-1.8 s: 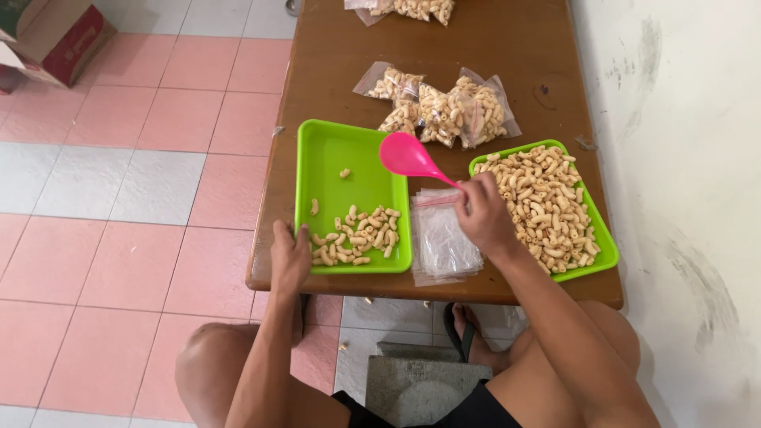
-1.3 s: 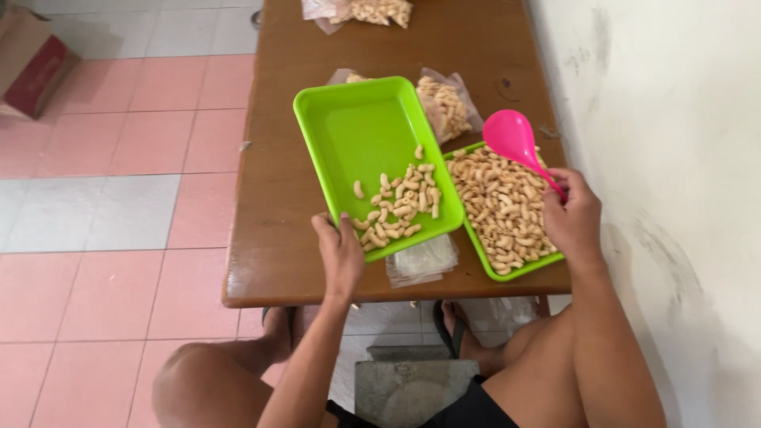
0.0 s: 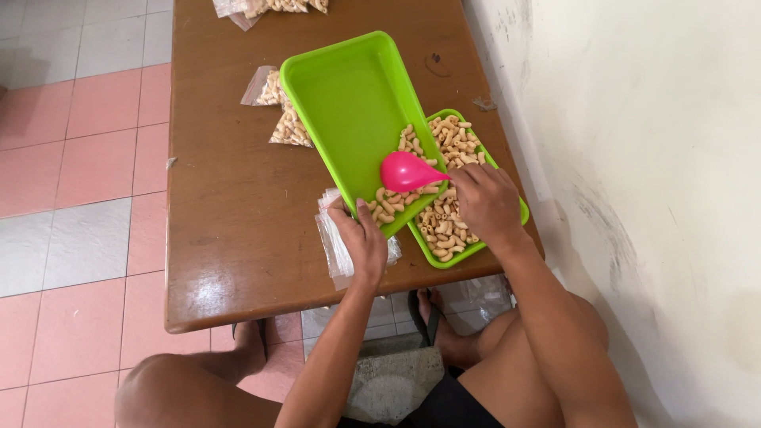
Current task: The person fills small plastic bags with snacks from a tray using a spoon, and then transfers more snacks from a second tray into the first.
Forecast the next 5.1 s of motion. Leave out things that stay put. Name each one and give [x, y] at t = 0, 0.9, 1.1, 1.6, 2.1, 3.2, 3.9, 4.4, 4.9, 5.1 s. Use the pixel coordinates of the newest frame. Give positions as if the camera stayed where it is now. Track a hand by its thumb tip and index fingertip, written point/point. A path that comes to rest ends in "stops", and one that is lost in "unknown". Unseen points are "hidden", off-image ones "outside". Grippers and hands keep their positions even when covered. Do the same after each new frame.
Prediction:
pink plastic spoon: [413, 174] [439, 143] [427, 145] [444, 172] [443, 169] [433, 169] [393, 191] [419, 180] [446, 172] [455, 172]
green plastic tray: [363, 131] [357, 132] [355, 132] [352, 128] [355, 128] [355, 125] [373, 113] [373, 114] [368, 111] [363, 111]
left hand: [358, 199]/[358, 200] [353, 207]/[355, 200] [355, 204]/[353, 203] [354, 202]/[354, 205] [356, 206]/[357, 211] [356, 205]/[356, 214] [351, 184]/[352, 187] stops
right hand: [455, 179]/[449, 176] [471, 166]/[471, 155] [463, 163]/[461, 153] [486, 180]/[477, 172] [488, 175]/[475, 167] [477, 169]/[462, 167] [450, 180]/[429, 181] [469, 169]/[454, 168] [490, 166]/[478, 165] [503, 164]/[489, 164]

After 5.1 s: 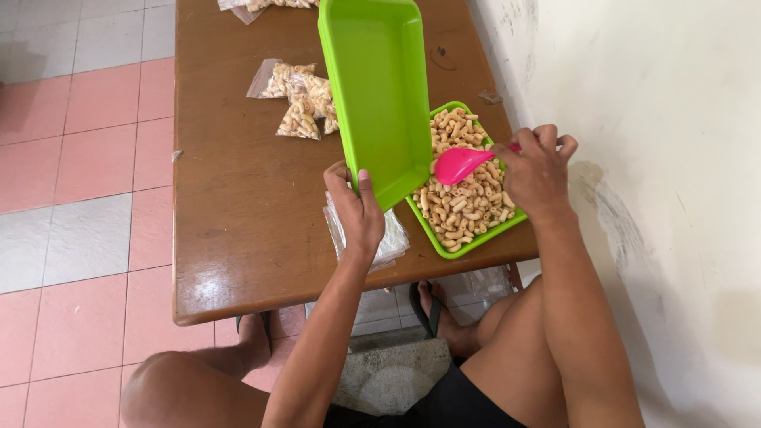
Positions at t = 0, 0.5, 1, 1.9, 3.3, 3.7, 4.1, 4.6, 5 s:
pink plastic spoon: [464, 163] [448, 165] [469, 148] [507, 146] [538, 104] [514, 101] [481, 108] [422, 118] [352, 141]
green plastic tray: [376, 101] [369, 101] [291, 129] [155, 192] [346, 219] [435, 215] [470, 222] [469, 192] [454, 187]
green tray full of snacks: [457, 181] [457, 181] [457, 181] [456, 182] [454, 137] [428, 145] [406, 155] [357, 171] [295, 189]
left hand: [358, 173]/[359, 178] [351, 174]/[352, 180] [245, 195]/[248, 201] [113, 258]/[118, 267] [278, 250]/[285, 256] [375, 236]/[380, 241] [429, 213]/[424, 200] [397, 243]/[401, 235] [249, 266]/[257, 257]
right hand: [512, 155]/[498, 155] [496, 157]/[482, 157] [516, 154]/[509, 146] [515, 177]/[510, 174] [529, 159]/[528, 156] [509, 156]/[508, 153] [485, 156]/[485, 155] [438, 164]/[437, 164] [363, 184]/[368, 183]

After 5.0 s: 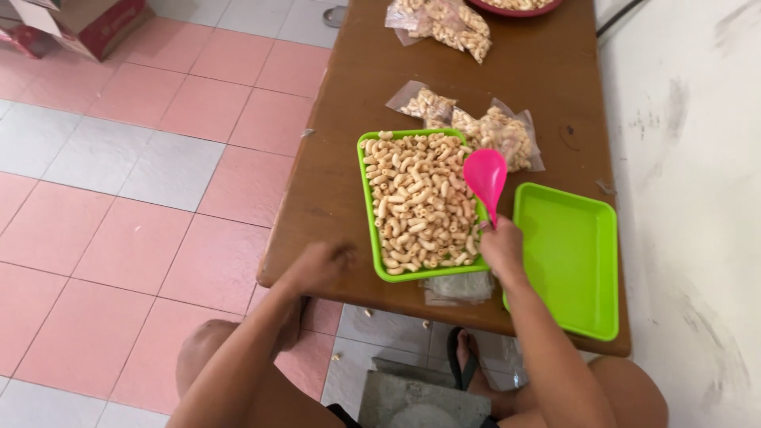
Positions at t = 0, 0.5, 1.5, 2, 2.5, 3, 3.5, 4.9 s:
pink plastic spoon: [486, 181] [426, 190] [410, 160] [406, 163] [450, 204] [356, 151] [340, 153] [335, 200]
green tray full of snacks: [422, 203] [366, 203] stops
left hand: [352, 254]/[357, 249] [313, 215]/[306, 200] [312, 216]/[303, 209] [323, 212]/[313, 202] [322, 193]/[317, 209] [312, 211]/[306, 205] [302, 205]/[302, 202] [298, 208]/[297, 211]
right hand: [482, 223]/[482, 223] [417, 227]/[420, 225] [426, 186]/[428, 172] [424, 191]/[425, 172] [469, 233]/[469, 214] [388, 165]/[375, 148] [367, 154]/[358, 151] [374, 198]/[356, 193]

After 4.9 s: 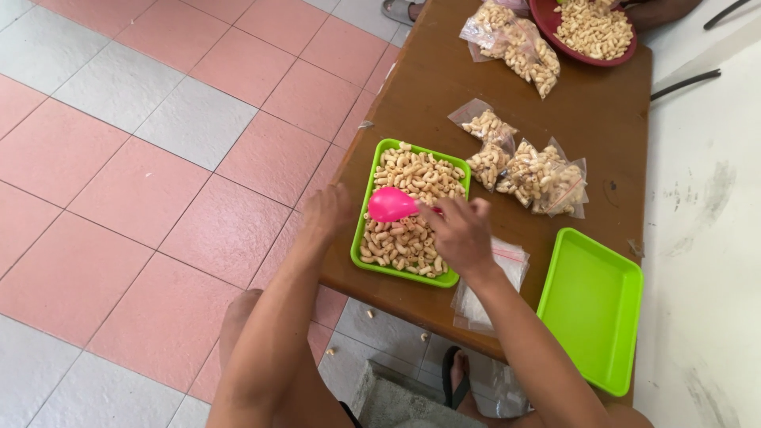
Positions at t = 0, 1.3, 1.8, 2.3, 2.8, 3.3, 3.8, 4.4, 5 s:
pink plastic spoon: [396, 206] [440, 233] [459, 191] [431, 198] [439, 219] [440, 229] [487, 221] [536, 239] [494, 227]
left hand: [344, 201]/[339, 203] [402, 208]/[383, 180] [405, 198]/[381, 174] [400, 195]/[374, 173] [398, 197]/[373, 175] [393, 193]/[371, 173] [384, 182]/[373, 192] [413, 218]/[438, 209] [422, 234]/[446, 225]
right hand: [436, 213]/[419, 203] [479, 259]/[462, 245] [482, 220]/[477, 203] [459, 229]/[450, 212] [467, 254]/[457, 236] [468, 262]/[460, 246] [492, 255]/[495, 241] [539, 268]/[541, 265] [511, 256]/[513, 247]

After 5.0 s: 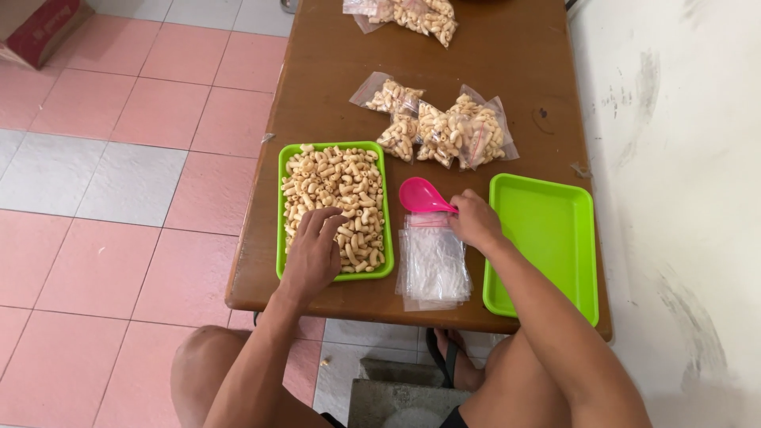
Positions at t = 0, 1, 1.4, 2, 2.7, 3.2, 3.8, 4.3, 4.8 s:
pink plastic spoon: [424, 199] [421, 209] [433, 206] [445, 193] [431, 193] [436, 190] [436, 190] [455, 172] [448, 171]
small clear zip bag: [435, 257] [438, 262] [434, 254] [427, 248] [420, 257] [427, 257] [423, 258] [421, 233] [415, 232]
left hand: [326, 238]/[346, 222] [346, 243]/[360, 229] [374, 255]/[385, 239] [411, 271]/[410, 263] [395, 270]/[398, 272] [391, 273]/[396, 271] [389, 269]/[393, 271] [388, 258]/[371, 238] [382, 250]/[369, 228]
right hand: [449, 222]/[450, 213] [447, 231]/[447, 225] [459, 230]/[455, 227] [453, 240]/[449, 221] [435, 221]/[446, 229] [443, 227]/[444, 221] [439, 219]/[445, 227] [448, 208]/[452, 204] [452, 216]/[448, 195]

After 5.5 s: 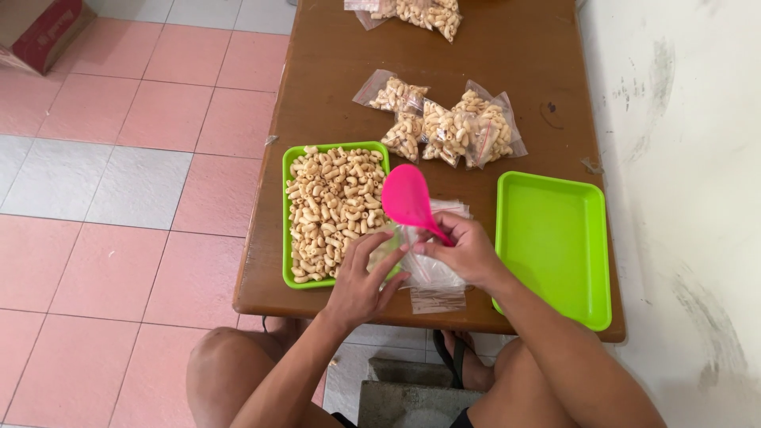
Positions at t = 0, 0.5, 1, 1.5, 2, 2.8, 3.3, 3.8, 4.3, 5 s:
pink plastic spoon: [410, 202] [405, 208] [395, 217] [393, 218] [390, 217] [393, 237] [400, 209] [399, 208] [396, 221] [400, 218]
small clear zip bag: [404, 257] [406, 263] [401, 263] [399, 262] [401, 267] [388, 264] [381, 250] [301, 231] [313, 232] [331, 234]
left hand: [408, 270]/[408, 245] [397, 263]/[395, 246] [396, 266]/[398, 258] [417, 283]/[396, 271] [417, 283]/[386, 234] [402, 273]/[378, 242] [396, 263]/[362, 216] [326, 232]/[270, 195] [333, 243]/[287, 198] [352, 247]/[308, 203]
right hand: [413, 251]/[418, 232] [411, 249]/[411, 239] [407, 253]/[408, 244] [421, 240]/[422, 236] [410, 248]/[409, 240] [398, 269]/[402, 254] [421, 239]/[418, 232] [430, 228]/[422, 214] [427, 240]/[416, 234] [432, 233]/[420, 225]

